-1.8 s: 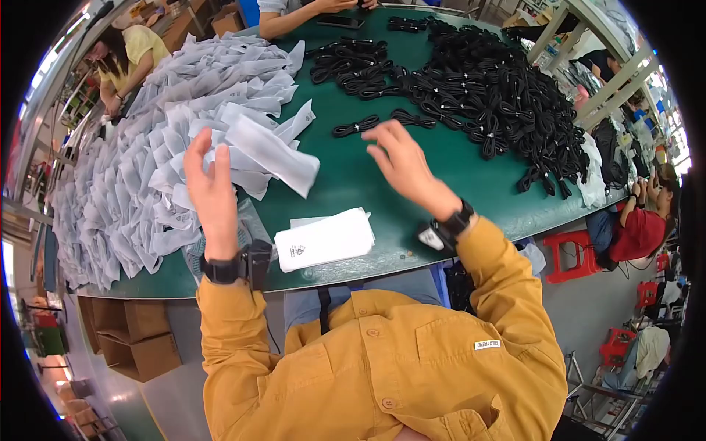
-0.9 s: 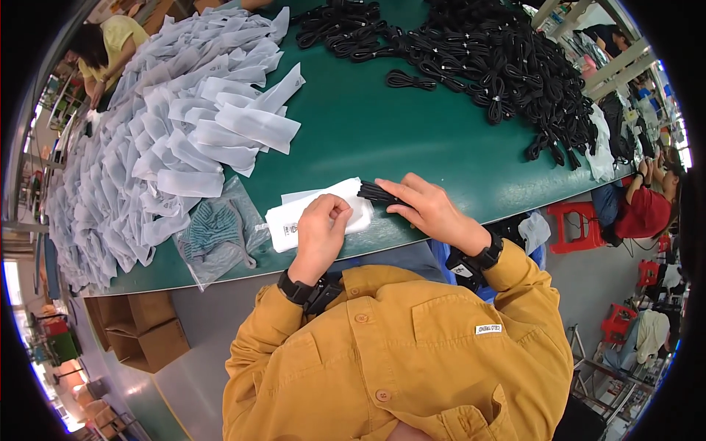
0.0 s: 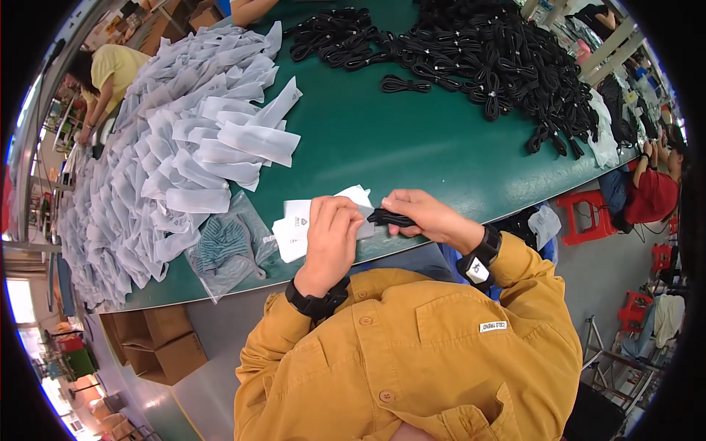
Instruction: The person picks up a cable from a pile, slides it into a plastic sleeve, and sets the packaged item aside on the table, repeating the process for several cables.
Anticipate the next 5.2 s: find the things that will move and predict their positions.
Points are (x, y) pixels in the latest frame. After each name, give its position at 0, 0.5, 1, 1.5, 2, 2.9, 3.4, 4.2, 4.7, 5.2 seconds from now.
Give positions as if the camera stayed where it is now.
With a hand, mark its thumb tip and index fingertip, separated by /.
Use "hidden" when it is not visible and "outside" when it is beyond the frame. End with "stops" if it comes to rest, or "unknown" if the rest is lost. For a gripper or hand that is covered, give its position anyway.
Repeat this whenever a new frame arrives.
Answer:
coiled black cable: (389, 218) (346, 177) hidden hidden hidden hidden hidden hidden hidden hidden
coiled black cable: (405, 85) (405, 85) (398, 91) (389, 154) (388, 170) (374, 198) (356, 189) hidden hidden hidden
bunch of coiled black cables: (338, 37) (338, 37) (338, 37) (338, 37) (338, 37) (338, 37) (338, 37) (338, 37) (337, 46) (336, 66)
frosted plastic sleeve: (322, 227) (332, 195) (256, 137) (256, 137) (256, 137) (256, 137) (256, 137) hidden hidden hidden
frosted plastic sleeve: hidden hidden (323, 223) (323, 225) (323, 225) (333, 215) (337, 208) hidden hidden hidden
left hand: (356, 218)/(355, 216) (316, 169)/(324, 168) (350, 216)/(349, 208) (351, 218)/(348, 218) (352, 215)/(348, 213) (344, 205)/(340, 202) (349, 197)/(344, 194) (287, 180)/(308, 134) (276, 163)/(270, 111) (276, 168)/(270, 115)
right hand: (381, 220)/(373, 203) (371, 189)/(364, 169) (409, 113)/(403, 90) (407, 169)/(390, 141) (410, 179)/(390, 158) (385, 204)/(369, 204) (366, 195)/(364, 176) (348, 104)/(347, 92) (316, 28)/(323, 10) (308, 55)/(310, 45)

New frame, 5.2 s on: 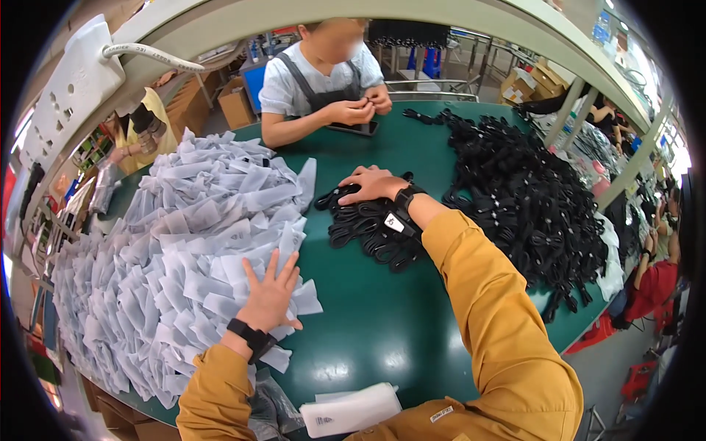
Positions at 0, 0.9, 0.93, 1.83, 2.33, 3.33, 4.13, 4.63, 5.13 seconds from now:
coiled black cable: hidden hidden hidden (417, 374) (411, 394) (348, 392) hidden hidden hidden
coiled black cable: hidden hidden hidden hidden hidden hidden (430, 373) (410, 394) (404, 402)
bunch of coiled black cables: (370, 223) (420, 362) (417, 366) (426, 410) stops
frosted plastic sleeve: (351, 410) (351, 410) (351, 410) (344, 398) (341, 396) (344, 385) (288, 325) stops
frosted plastic sleeve: hidden hidden hidden hidden hidden (364, 418) (347, 406) (349, 412) (351, 413)
left hand: (297, 327)/(296, 270) (264, 395)/(258, 379) (262, 402)/(254, 387) (379, 391)/(377, 389) (368, 391)/(365, 389) (324, 375)/(328, 373) (373, 391)/(368, 389) (370, 397)/(370, 395) (373, 401)/(372, 401)
right hand: (342, 205)/(344, 186) (441, 322)/(441, 301) (445, 324)/(446, 305) (433, 380)/(431, 371) (426, 399)/(421, 388) (404, 395)/(409, 385) (447, 380)/(448, 371) (423, 401)/(418, 394) (414, 406)/(409, 396)

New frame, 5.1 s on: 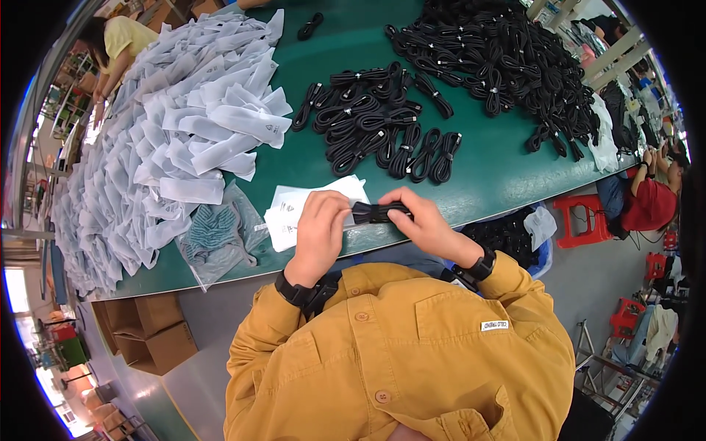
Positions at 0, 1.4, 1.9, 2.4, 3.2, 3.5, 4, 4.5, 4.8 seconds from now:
coiled black cable: hidden (357, 159) (379, 174) (384, 193) (380, 216) (370, 199) hidden hidden hidden
coiled black cable: hidden hidden (400, 148) (400, 148) (400, 148) (400, 148) (399, 145) (390, 160) (378, 192)
frosted plastic sleeve: (316, 213) (248, 126) (248, 126) (248, 126) (248, 126) (248, 126) hidden hidden hidden
frosted plastic sleeve: hidden (326, 209) (315, 213) (316, 212) (320, 220) (341, 221) (260, 155) (253, 149) (253, 149)
left hand: (343, 207)/(341, 205) (321, 191)/(314, 177) (349, 205)/(345, 203) (346, 207)/(343, 205) (349, 214)/(348, 210) (341, 199)/(336, 196) (249, 145)/(241, 135) (348, 206)/(344, 202) (343, 207)/(339, 207)
right hand: (390, 220)/(384, 204) (374, 153)/(369, 142) (395, 188)/(383, 164) (404, 206)/(388, 182) (384, 216)/(374, 204) (376, 208)/(365, 193) (399, 158)/(397, 139) (393, 174)/(394, 155) (390, 202)/(381, 183)

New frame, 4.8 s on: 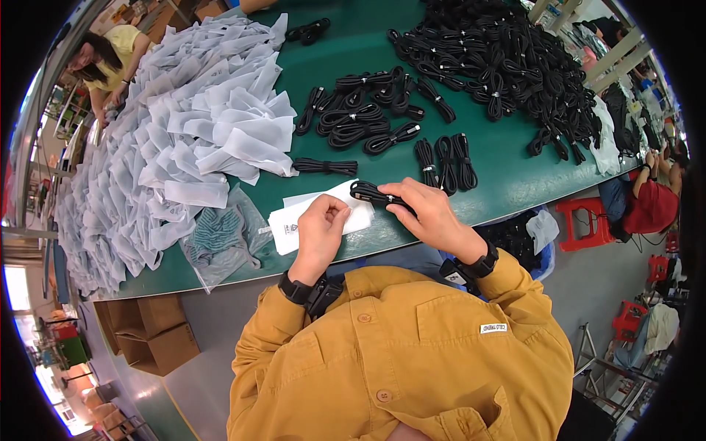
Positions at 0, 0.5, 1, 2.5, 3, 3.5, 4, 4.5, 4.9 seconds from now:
coiled black cable: (381, 196) (373, 211) (381, 200) (377, 211) (375, 214) hidden hidden hidden hidden
coiled black cable: (325, 166) (325, 166) (325, 166) (325, 166) (325, 166) (325, 166) (362, 157) (393, 202) (384, 215)
frosted plastic sleeve: (320, 218) (319, 224) (315, 226) (316, 225) (322, 215) (260, 146) (237, 127) stops
left hand: (346, 211)/(342, 211) (342, 214)/(338, 212) (341, 221)/(338, 217) (337, 219)/(334, 217) (347, 219)/(348, 216) (219, 131)/(225, 127) (355, 213)/(351, 206) (347, 211)/(342, 210) (346, 213)/(341, 210)
right hand: (393, 207)/(384, 188) (395, 218)/(379, 207) (396, 213)/(385, 196) (390, 218)/(389, 207) (381, 218)/(374, 208) (346, 173)/(336, 152) (380, 172)/(382, 159) (412, 215)/(411, 199) (408, 223)/(401, 207)

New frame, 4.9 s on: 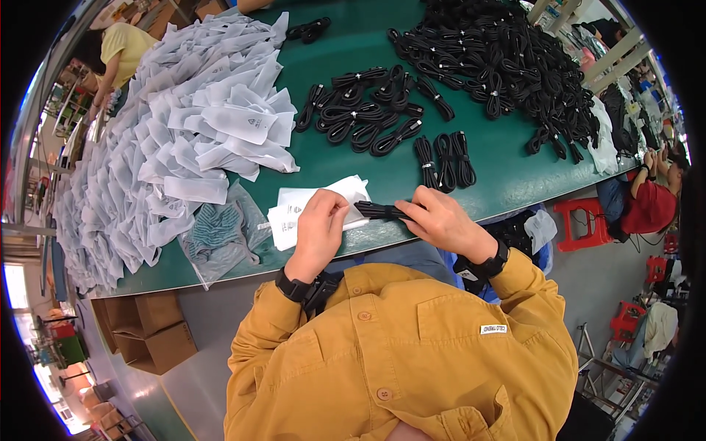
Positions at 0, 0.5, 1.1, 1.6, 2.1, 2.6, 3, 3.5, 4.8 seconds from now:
coiled black cable: (384, 212) (381, 213) (254, 136) hidden hidden hidden hidden hidden hidden
coiled black cable: (426, 163) (426, 163) (426, 163) (400, 177) (373, 204) (373, 207) (235, 128) hidden hidden
coiled black cable: (445, 162) (445, 162) (445, 162) (445, 162) (445, 162) (445, 162) (441, 166) (437, 170) (385, 210)
coiled black cable: (462, 160) (462, 160) (462, 160) (462, 160) (462, 160) (462, 160) (450, 155) (437, 150) (431, 159)
frosted plastic sleeve: (318, 217) (328, 209) (254, 136) (236, 120) (236, 120) (236, 120) hidden hidden hidden
frosted plastic sleeve: hidden hidden (321, 214) (319, 214) (318, 211) (319, 216) (288, 144) (233, 124) (247, 124)
left hand: (346, 210)/(341, 207) (347, 205)/(345, 200) (233, 138)/(235, 134) (351, 207)/(348, 203) (343, 201)/(340, 200) (354, 206)/(350, 204) (269, 131)/(276, 134) (215, 120)/(208, 113) (348, 211)/(345, 208)
right hand: (407, 220)/(401, 204) (377, 219)/(382, 200) (392, 168)/(397, 152) (405, 188)/(403, 168) (387, 215)/(378, 196) (363, 231)/(361, 212) (433, 162)/(429, 146) (437, 182)/(446, 161) (394, 221)/(385, 202)

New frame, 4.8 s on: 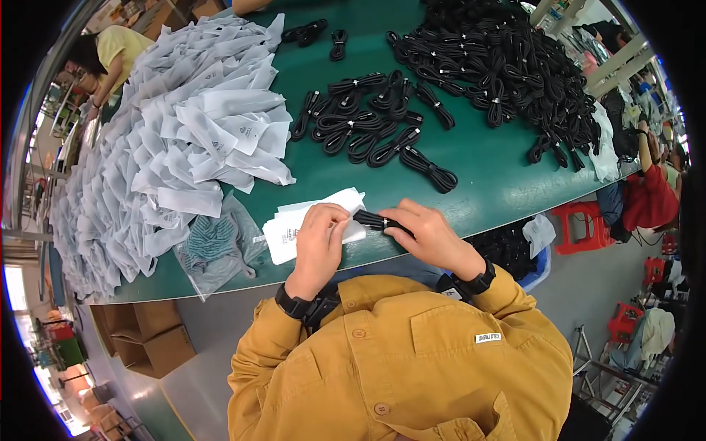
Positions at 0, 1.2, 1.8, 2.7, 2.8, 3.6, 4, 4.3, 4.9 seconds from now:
coiled black cable: (429, 169) (421, 162) (386, 203) (327, 191) (313, 181) hidden hidden hidden hidden
coiled black cable: (394, 147) (394, 147) (394, 147) (394, 147) (394, 147) (387, 197) (382, 227) (369, 224) hidden
frosted plastic sleeve: (314, 227) (245, 129) (251, 147) (251, 147) (251, 147) hidden hidden hidden hidden
frosted plastic sleeve: hidden (317, 224) (314, 226) (325, 198) (311, 186) (253, 148) (253, 148) (253, 148) hidden
frosted plastic sleeve: hidden hidden hidden (325, 223) (325, 223) (313, 225) (317, 231) (327, 230) (261, 132)
left hand: (343, 221)/(340, 219) (218, 154)/(215, 141) (345, 220)/(342, 215) (302, 181)/(304, 179) (278, 167)/(284, 165) (343, 217)/(339, 218) (348, 220)/(344, 218) (347, 214)/(344, 212) (266, 162)/(259, 145)
right hand: (391, 232)/(381, 213) (430, 170)/(430, 152) (403, 216)/(396, 196) (378, 206)/(369, 174) (382, 194)/(374, 161) (393, 208)/(394, 195) (387, 225)/(382, 212) (379, 221)/(370, 210) (438, 115)/(441, 98)

